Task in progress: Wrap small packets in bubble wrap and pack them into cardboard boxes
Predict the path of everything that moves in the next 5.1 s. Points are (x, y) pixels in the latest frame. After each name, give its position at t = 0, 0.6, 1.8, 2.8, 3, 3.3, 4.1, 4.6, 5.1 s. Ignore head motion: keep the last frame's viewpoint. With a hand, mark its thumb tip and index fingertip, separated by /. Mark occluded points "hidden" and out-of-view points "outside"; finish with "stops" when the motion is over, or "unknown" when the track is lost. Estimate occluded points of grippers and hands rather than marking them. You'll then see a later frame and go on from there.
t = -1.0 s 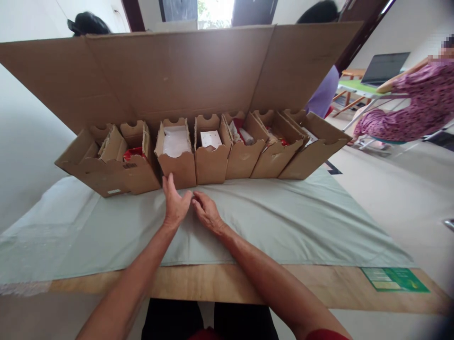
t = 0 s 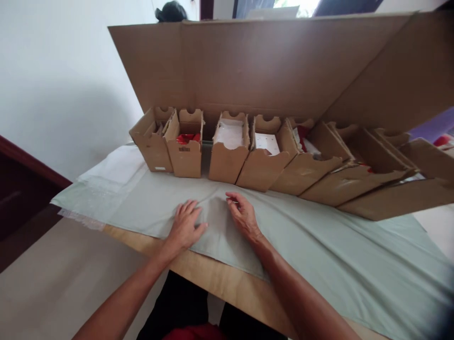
cardboard box with red packets: (186, 144) (185, 148) (283, 193) stops
clear bubble wrap sheet: hidden hidden hidden (108, 194) (108, 194) (104, 193) (127, 224) (189, 263) (189, 270)
left hand: (205, 223)/(205, 208) (178, 223)/(179, 214) (234, 205)/(231, 183) (119, 180)/(124, 181) (121, 183)/(127, 174) (118, 175)/(123, 175) (122, 216)/(123, 224) (219, 314)/(217, 300) (189, 228)/(197, 205)
right hand: (227, 199)/(223, 194) (192, 156)/(188, 156) (295, 229)/(301, 222) (286, 235)/(293, 233) (287, 235)/(293, 234) (287, 237)/(294, 232) (240, 254)/(243, 232) (218, 251)/(220, 239) (216, 248)/(210, 241)

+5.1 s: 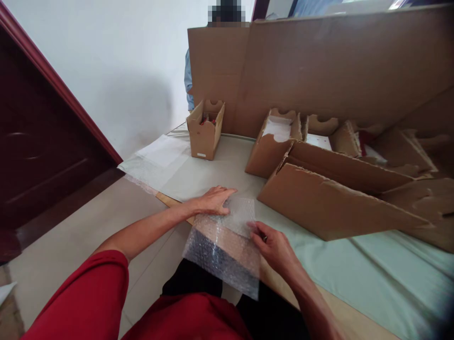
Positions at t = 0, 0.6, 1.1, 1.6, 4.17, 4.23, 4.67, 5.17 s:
cardboard box with red packets: (337, 192) (337, 192) (337, 192) (329, 195) stops
clear bubble wrap sheet: (226, 244) (237, 220) (234, 220) (241, 219) (210, 210) stops
clear bubble wrap sheet: (150, 168) (150, 168) (150, 168) (150, 168) (111, 148) (109, 147) (102, 153) (106, 151)
whitish bubble wrap pouch: (162, 150) (162, 150) (162, 150) (162, 150) (162, 150) (162, 150) (162, 146) (153, 139)
left hand: (227, 210)/(236, 193) (221, 201)/(217, 202) (220, 205)/(217, 200) (226, 200)/(224, 196) (106, 146)/(107, 148) (104, 147)/(105, 148) (100, 148)/(101, 149) (103, 146)/(103, 148)
right hand: (254, 232)/(246, 226) (276, 237)/(275, 222) (355, 211)/(367, 191) (364, 223)/(344, 214) (165, 161)/(166, 164) (166, 161)/(166, 164) (169, 155)/(167, 158) (170, 142)/(169, 146)

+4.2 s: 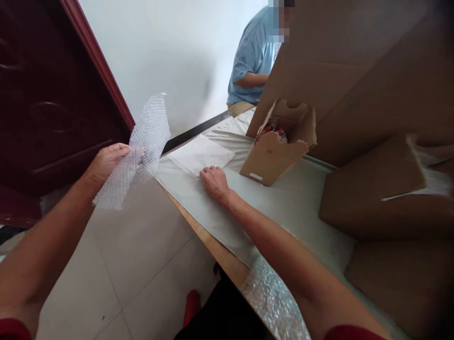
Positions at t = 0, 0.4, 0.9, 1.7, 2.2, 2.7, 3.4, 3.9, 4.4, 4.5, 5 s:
clear bubble wrap sheet: (274, 298) (274, 298) (274, 298) (274, 298) (274, 298) (274, 298) (259, 264) (197, 170) (213, 175) (213, 175) hidden
clear bubble wrap sheet: (137, 151) (127, 156) (133, 156) (213, 195) (210, 211) (210, 211) (197, 192) (187, 175) (168, 140) (211, 166) (315, 241)
whitish bubble wrap pouch: (203, 155) (201, 155) (195, 148) outside outside hidden hidden hidden hidden hidden hidden
left hand: (131, 150)/(132, 152) (125, 149)/(126, 150) (130, 148)/(129, 150) (208, 195)/(209, 193) (262, 257)/(246, 250) (265, 264)/(254, 265) (196, 179)/(196, 179) unknown
right hand: (203, 176)/(200, 178) (208, 168)/(203, 170) (218, 155)/(213, 159) unknown

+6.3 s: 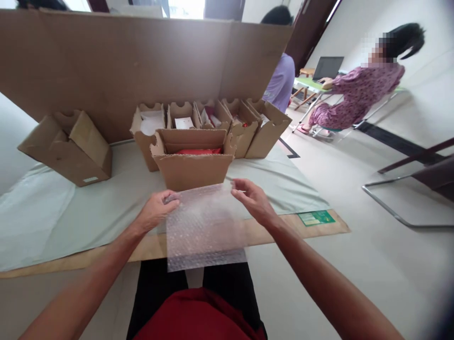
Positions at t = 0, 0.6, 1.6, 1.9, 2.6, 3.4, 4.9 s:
cardboard box with red packets: (195, 158) (210, 159) (208, 155) stops
whitish bubble wrap pouch: (204, 227) (199, 224) (176, 221) (177, 211) (180, 208) (176, 214) (156, 216)
left hand: (179, 205)/(179, 204) (183, 194)/(184, 194) (151, 254)/(163, 231) (152, 224)/(154, 220) (153, 209)/(151, 206) (150, 208)/(150, 196) (151, 239)/(153, 231)
right hand: (231, 191)/(231, 185) (231, 173)/(233, 165) (201, 232)/(197, 236) (198, 210)/(200, 208) (200, 204)/(203, 190) (198, 213)/(198, 194) (171, 232)/(167, 211)

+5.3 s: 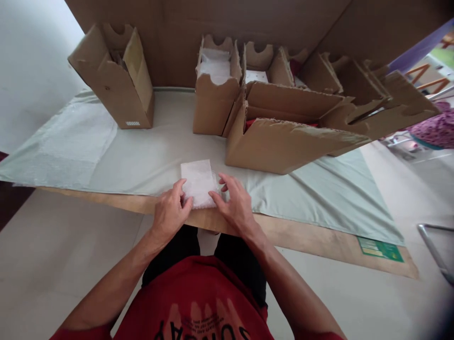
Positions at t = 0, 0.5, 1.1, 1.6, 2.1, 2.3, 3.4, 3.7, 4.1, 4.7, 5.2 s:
cardboard box with red packets: (287, 130) (287, 130) (287, 130) (287, 130) (296, 134) (299, 134) (297, 128) (288, 132) (248, 119) (265, 124) (148, 139)
whitish bubble wrap pouch: (199, 184) (199, 184) (216, 208) (290, 174) (309, 80) (268, 117) (262, 124) stops
left hand: (187, 196)/(185, 181) (181, 198)/(178, 187) (214, 211)/(216, 197) (262, 183)/(291, 141) (252, 147)/(267, 145) (251, 149)/(264, 146) (245, 146)/(230, 115) (261, 143)/(251, 133) (205, 149)/(197, 136) (199, 162)/(194, 151) (167, 198)/(131, 174)
right hand: (212, 193)/(213, 177) (206, 194)/(198, 189) (224, 216)/(226, 175) (301, 176)/(293, 168) (311, 93)/(316, 92) (274, 117)/(274, 112) (384, 132)/(379, 135) (323, 151)/(318, 146) (337, 136)/(306, 134) (333, 147)/(308, 141) (189, 114)/(193, 97)

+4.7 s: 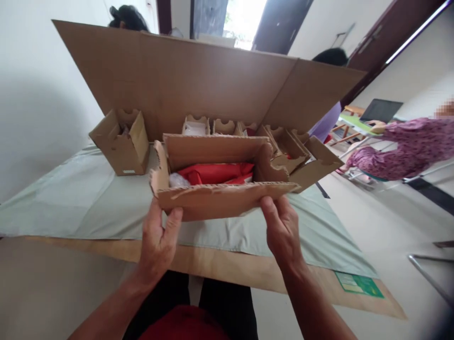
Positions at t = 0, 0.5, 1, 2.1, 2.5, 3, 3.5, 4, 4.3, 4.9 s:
cardboard box with red packets: (219, 179) (136, 187) (148, 166) (162, 145) stops
clear bubble wrap sheet: (75, 194) (75, 194) (75, 194) (75, 194) (74, 188) (112, 223) (190, 225) (207, 233) (206, 233) (209, 236)
left hand: (174, 208)/(172, 198) (149, 240)/(119, 219) (171, 211)/(149, 188) (98, 203)/(95, 194) (67, 192)/(71, 195) (115, 242)/(119, 241) (184, 256)/(187, 241) (85, 199)/(82, 190) (75, 207)/(71, 203) (154, 264)/(159, 234)
right hand: (258, 195)/(250, 189) (171, 169)/(175, 156) (173, 181)/(170, 170) (173, 196)/(171, 196) (172, 196)/(170, 197) (147, 212)/(149, 199) (216, 214)/(218, 210) (232, 218)/(241, 207) (233, 218)/(241, 209) (246, 230)/(252, 224)

